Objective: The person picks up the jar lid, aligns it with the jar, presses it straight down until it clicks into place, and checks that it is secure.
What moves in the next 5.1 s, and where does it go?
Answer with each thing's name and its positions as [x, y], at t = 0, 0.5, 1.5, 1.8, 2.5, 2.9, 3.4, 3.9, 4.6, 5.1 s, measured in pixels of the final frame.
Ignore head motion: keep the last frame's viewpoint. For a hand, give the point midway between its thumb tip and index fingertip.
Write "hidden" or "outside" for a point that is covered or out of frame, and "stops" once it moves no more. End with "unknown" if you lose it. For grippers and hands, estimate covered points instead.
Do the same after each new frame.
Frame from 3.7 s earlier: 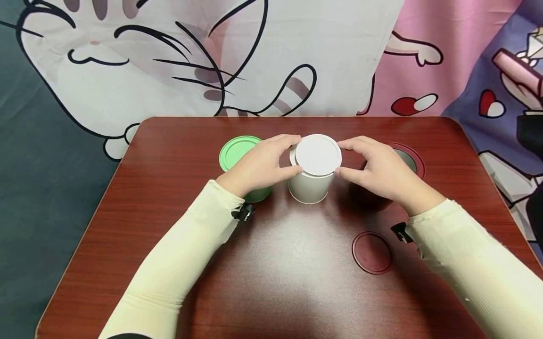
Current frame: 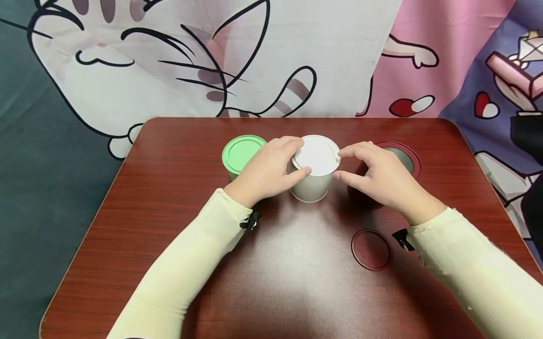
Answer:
left hand: [307, 157] [309, 168] [310, 186] [314, 196] [319, 215] [326, 225] [333, 235] [343, 245] [350, 249] [352, 249]
right hand: [338, 166] [342, 177] [354, 204] [356, 211] [363, 227] [366, 231] [370, 239] [376, 242] [384, 249] [389, 251]

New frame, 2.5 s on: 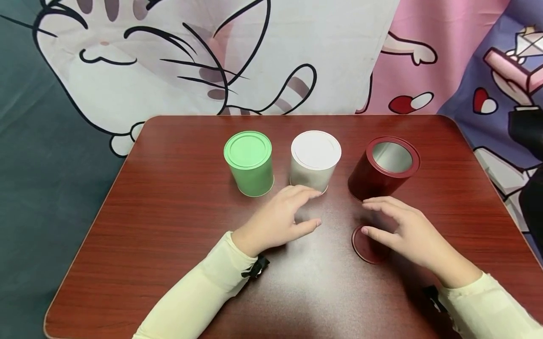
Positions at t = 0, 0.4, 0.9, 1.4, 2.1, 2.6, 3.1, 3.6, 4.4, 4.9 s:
left hand: [320, 209] [326, 219] [334, 229] [344, 239] [351, 243] [352, 243] [352, 243] [352, 239] stops
right hand: [363, 220] [367, 225] [370, 233] [376, 236] [384, 243] [389, 245] [391, 247] [393, 246] [390, 249] [390, 250]

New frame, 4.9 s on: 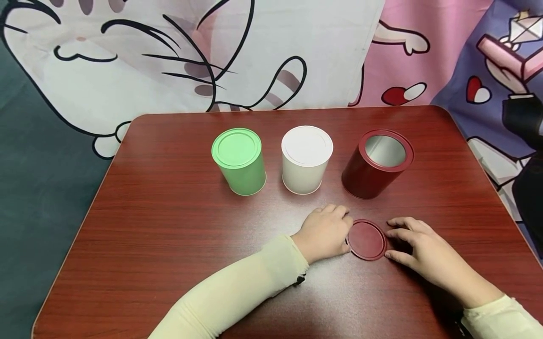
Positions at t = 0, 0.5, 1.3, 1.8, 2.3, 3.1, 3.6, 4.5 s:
dark red round jar lid: [367, 240] [368, 238] [369, 231] [372, 224] [375, 221] [383, 208] [387, 199] [392, 182]
left hand: [350, 235] [351, 235] [351, 230] [355, 223] [358, 219] [364, 206] [367, 198] [373, 179]
right hand: [385, 246] [387, 245] [389, 238] [394, 233] [394, 231] [402, 220] [407, 210] [412, 193]

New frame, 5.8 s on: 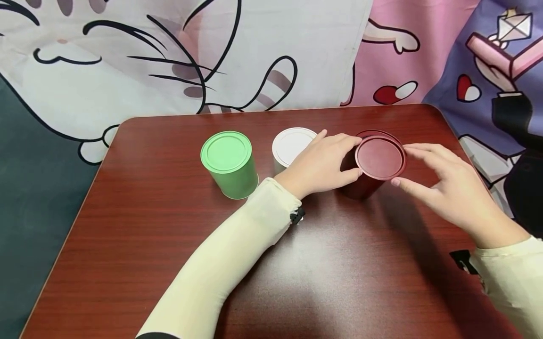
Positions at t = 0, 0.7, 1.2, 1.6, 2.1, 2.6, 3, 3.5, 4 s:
right hand: [399, 166] [400, 158] [400, 155] [399, 154] [399, 154] [398, 153] [399, 156] [399, 157] [399, 162]

